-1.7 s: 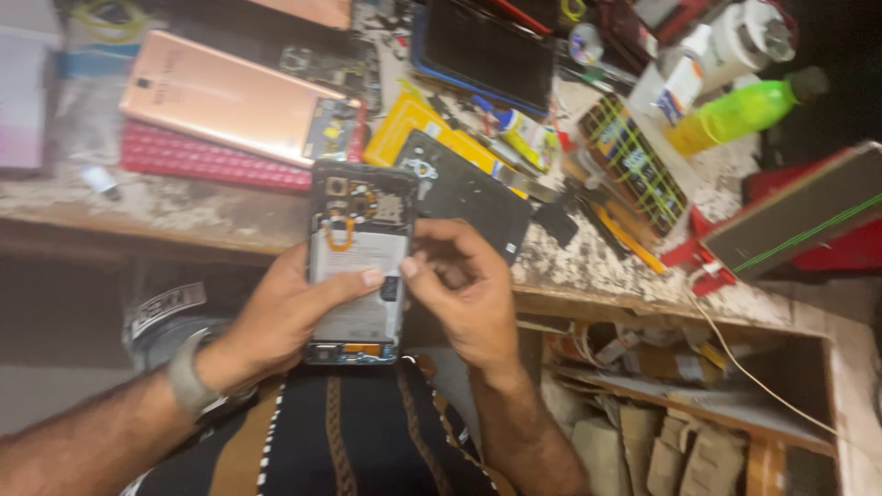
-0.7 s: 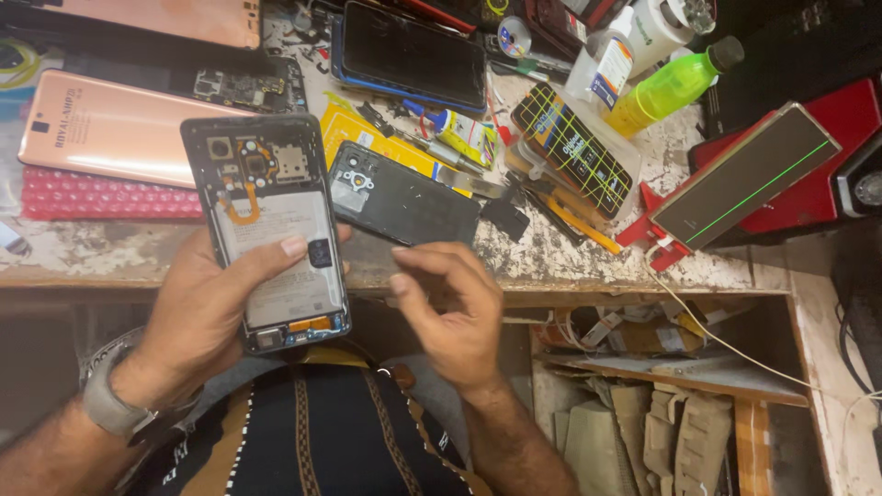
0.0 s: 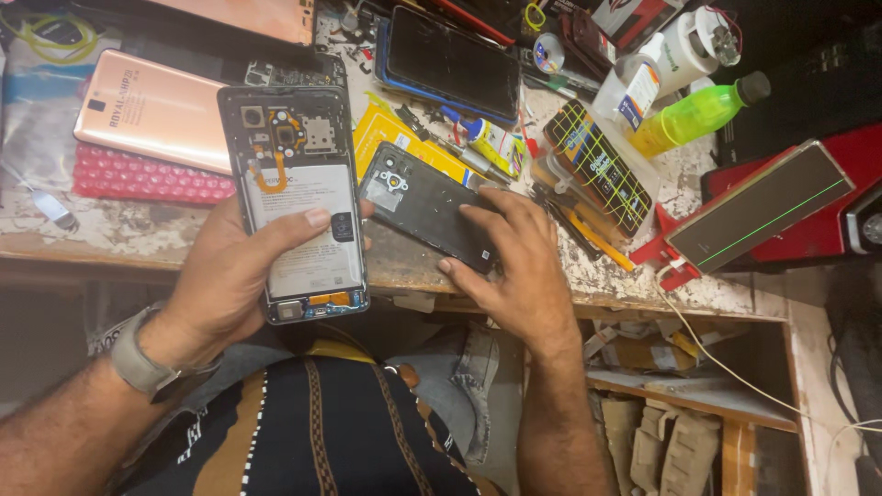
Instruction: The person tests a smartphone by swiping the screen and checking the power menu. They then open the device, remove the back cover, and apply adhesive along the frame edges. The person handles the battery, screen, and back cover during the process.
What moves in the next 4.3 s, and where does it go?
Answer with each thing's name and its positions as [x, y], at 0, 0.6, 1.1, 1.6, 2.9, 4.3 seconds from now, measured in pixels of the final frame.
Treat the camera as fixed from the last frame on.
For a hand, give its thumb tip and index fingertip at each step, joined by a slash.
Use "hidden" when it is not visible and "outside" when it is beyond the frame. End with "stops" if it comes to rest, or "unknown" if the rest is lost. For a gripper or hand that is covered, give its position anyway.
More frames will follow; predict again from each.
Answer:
opened smartphone body with exposed battery: [299, 207] [293, 210] [287, 203] [213, 204] [43, 208] [157, 107]
copper-backed replacement screen: [172, 117] [172, 117] [172, 117] [172, 117] [114, 94] [237, 109]
clear protective film: [165, 114] [165, 114] [165, 114] hidden [168, 92] [277, 109]
left hand: [319, 217]/[343, 185] [314, 222]/[341, 191] [311, 214]/[335, 182] [241, 216]/[263, 180] [23, 219]/[32, 158] [191, 239]/[162, 151]
right hand: [445, 265]/[468, 209] [450, 266]/[454, 222] [444, 267]/[486, 204] [506, 254]/[525, 243] [242, 170]/[227, 52] [325, 200]/[360, 104]

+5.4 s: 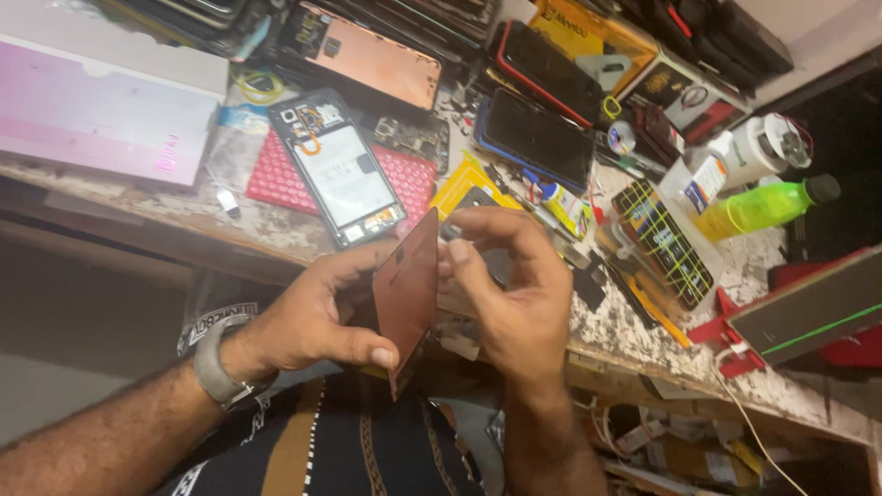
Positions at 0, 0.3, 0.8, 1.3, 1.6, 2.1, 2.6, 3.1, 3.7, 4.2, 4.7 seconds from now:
copper-backed replacement screen: [408, 299] [416, 303] [423, 300] [406, 297] [400, 280] [383, 268] [374, 245] [344, 194] [300, 192] [299, 192] [281, 202]
clear protective film: [408, 293] [418, 297] [425, 293] [404, 292] [391, 292] [376, 325] [358, 375] [366, 416] [409, 149] [427, 38] [364, 3]
left hand: [390, 356]/[433, 252] [400, 374]/[436, 262] [408, 365]/[441, 257] [399, 313]/[439, 238] [387, 286]/[436, 240] [344, 257]/[423, 228] [317, 215]/[408, 185] [289, 172]/[373, 139] [238, 170]/[317, 105] [234, 169]/[317, 109] [202, 192]/[322, 99]
right hand: [457, 252]/[462, 227] [455, 251]/[457, 239] [455, 250]/[463, 249] [439, 278]/[446, 275] [438, 294]/[447, 290] [439, 337]/[452, 328] [445, 393]/[461, 383] [450, 461]/[478, 454] [569, 193]/[576, 189] outside [431, 150]/[437, 123]

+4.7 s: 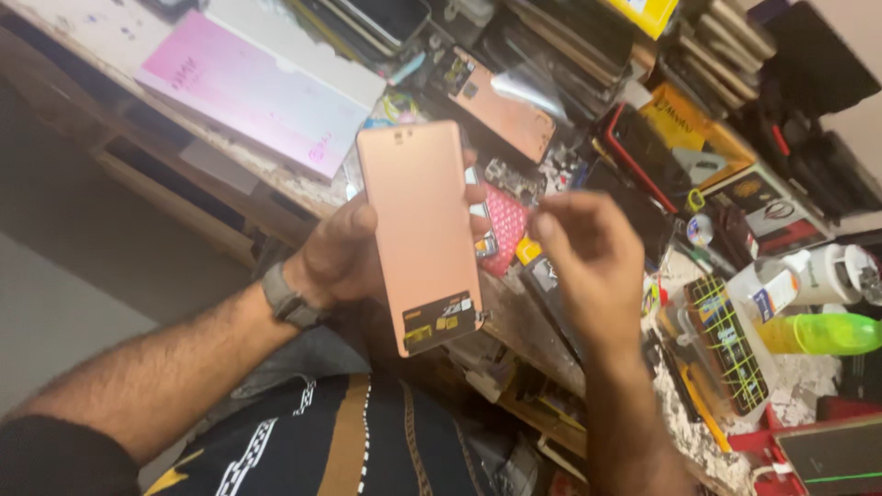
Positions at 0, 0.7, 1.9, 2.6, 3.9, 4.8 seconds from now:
opened smartphone body with exposed battery: [478, 214] [478, 214] [478, 214] [452, 205] [458, 228] [501, 316]
copper-backed replacement screen: [420, 237] [494, 249] [557, 201] [537, 193] [472, 187] [472, 187]
left hand: [372, 216]/[463, 158] [453, 248]/[510, 196] [381, 258]/[399, 225] [441, 240]/[435, 204] [408, 301]/[420, 243] [526, 239]/[516, 243]
right hand: [539, 219]/[548, 197] [452, 344]/[552, 275] [557, 272]/[574, 210] [549, 255]/[540, 203] [502, 297]/[500, 261] [490, 378]/[491, 347]

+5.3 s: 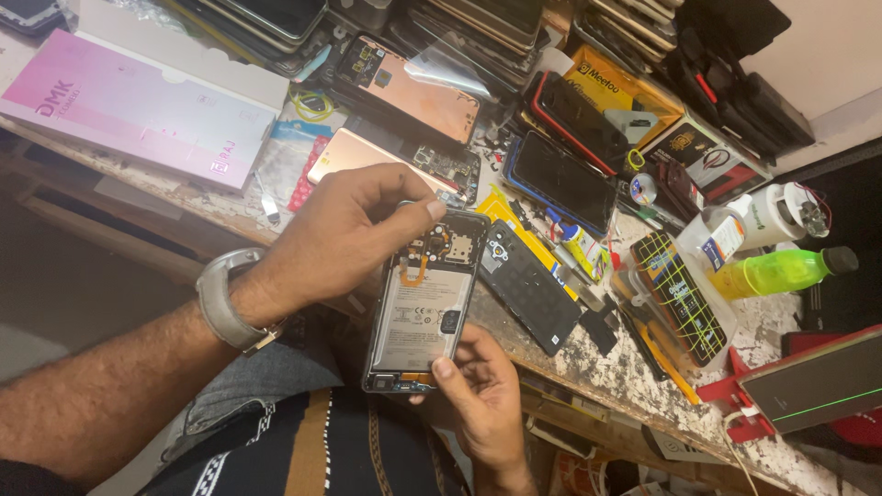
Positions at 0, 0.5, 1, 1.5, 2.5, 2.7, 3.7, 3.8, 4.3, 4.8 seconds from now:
opened smartphone body with exposed battery: [426, 299] [425, 292] [421, 293] [415, 251] [319, 263] [383, 278] [400, 290] [407, 294] [378, 343] [351, 345]
yellow glue tube with blue nozzle: [584, 251] [584, 251] [584, 251] [584, 251] [584, 251] [580, 232] [605, 229] [591, 242] [459, 372] [461, 337]
left hand: [435, 211]/[436, 215] [435, 217]/[430, 219] [436, 222]/[435, 223] [432, 299]/[397, 195] [231, 201]/[352, 208] [333, 205]/[441, 234] [356, 214]/[454, 235] [361, 219]/[458, 235] [336, 277]/[424, 317] [301, 296]/[400, 322]
right hand: [441, 360]/[436, 330] [433, 357]/[431, 328] [431, 357]/[429, 327] [411, 342]/[430, 311] [545, 216]/[556, 195] [576, 233]/[589, 217] [587, 233]/[606, 213] [585, 241]/[603, 220] [456, 359]/[461, 321] [475, 351]/[492, 309]

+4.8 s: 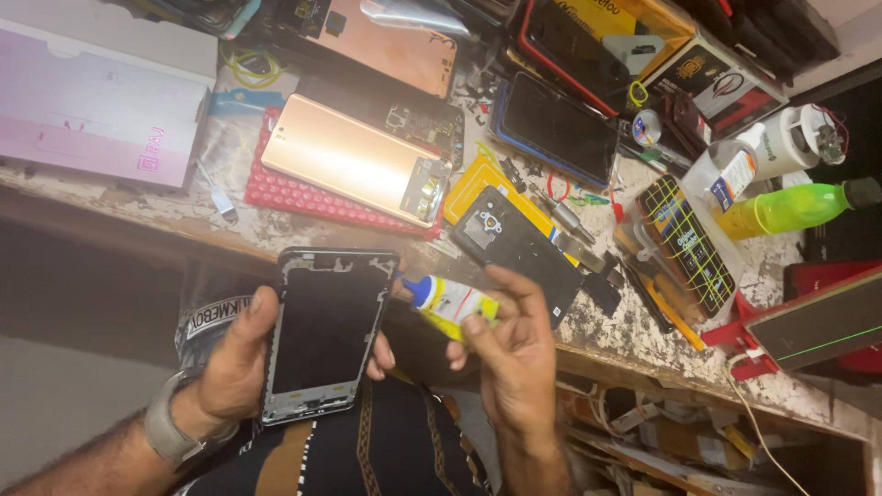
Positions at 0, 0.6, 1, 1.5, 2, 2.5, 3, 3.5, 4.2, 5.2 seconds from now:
opened smartphone body with exposed battery: [328, 335] [354, 356] [350, 341] [297, 311] [387, 335] [396, 351] [394, 352] [392, 353] [391, 351] [391, 341]
yellow glue tube with blue nozzle: [455, 306] [488, 310] [486, 326] [571, 324] [474, 318] [416, 316] [410, 316] [408, 319] [404, 327] [399, 338]
left hand: [263, 284]/[386, 297] [299, 314]/[409, 333] [288, 291]/[415, 313] [225, 256]/[357, 252] [330, 263]/[428, 280] [357, 279]/[434, 291] [358, 283]/[435, 295] [358, 286]/[432, 299] [355, 282]/[433, 303] [357, 276]/[432, 302]
right hand: [471, 320]/[488, 272] [535, 316]/[521, 303] [505, 325]/[480, 310] [579, 319]/[562, 308] [498, 319]/[490, 309] [438, 305]/[452, 300] [433, 301]/[445, 293] [426, 306]/[440, 296] [422, 319]/[436, 307] [419, 331]/[430, 316]

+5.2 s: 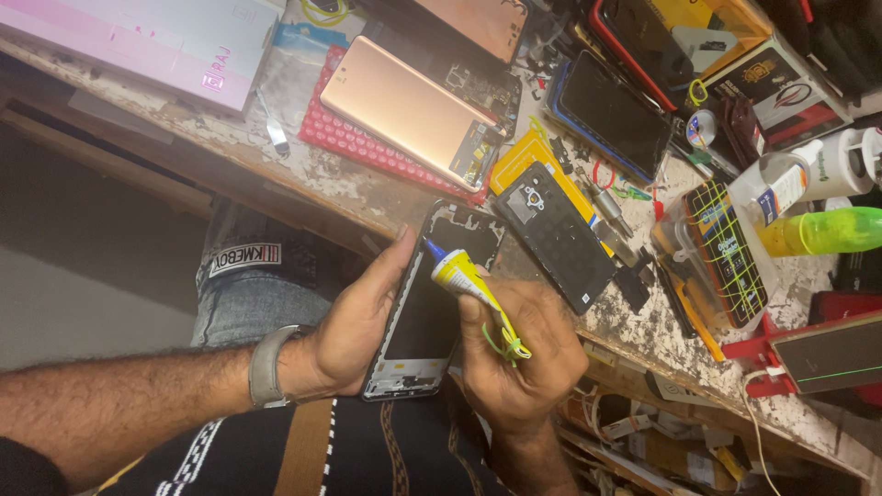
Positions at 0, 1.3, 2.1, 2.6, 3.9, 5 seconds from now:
opened smartphone body with exposed battery: [431, 302] [425, 286] [421, 273] [419, 262] [411, 249] [411, 237]
yellow glue tube with blue nozzle: [467, 284] [446, 300] [432, 311] [424, 316] [412, 333] [407, 354]
left hand: [404, 233]/[475, 268] [391, 224]/[457, 239] [384, 209]/[453, 231] [379, 196]/[452, 213] [369, 180]/[454, 203] [361, 168]/[447, 181]
right hand: [464, 292]/[479, 279] [439, 308]/[459, 293] [426, 321]/[445, 303] [420, 328]/[438, 306] [409, 342]/[423, 319] [406, 365]/[416, 334]

